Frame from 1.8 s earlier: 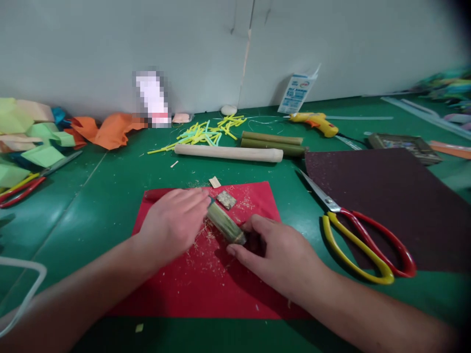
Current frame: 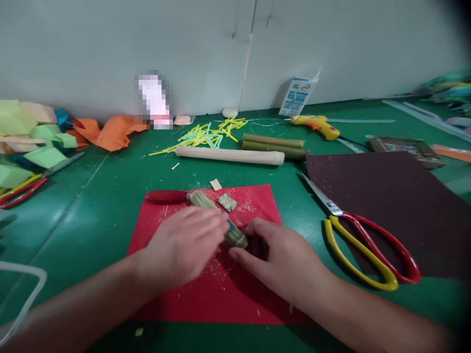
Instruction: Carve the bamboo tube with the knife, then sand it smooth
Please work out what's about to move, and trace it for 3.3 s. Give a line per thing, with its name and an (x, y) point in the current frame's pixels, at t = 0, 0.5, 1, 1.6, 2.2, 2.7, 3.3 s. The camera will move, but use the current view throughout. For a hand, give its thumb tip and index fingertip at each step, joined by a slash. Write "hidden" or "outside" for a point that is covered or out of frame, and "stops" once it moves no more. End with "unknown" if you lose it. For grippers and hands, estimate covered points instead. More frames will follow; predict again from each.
small blue-gray sandpaper piece: (230, 227) (208, 206) (203, 202) (227, 230) (208, 205) (234, 234) (221, 220)
left hand: (209, 228)/(223, 219) (205, 218)/(214, 207) (204, 217)/(213, 208) (213, 232)/(224, 222) (206, 222)/(217, 212) (211, 234)/(224, 226) (206, 229)/(220, 220)

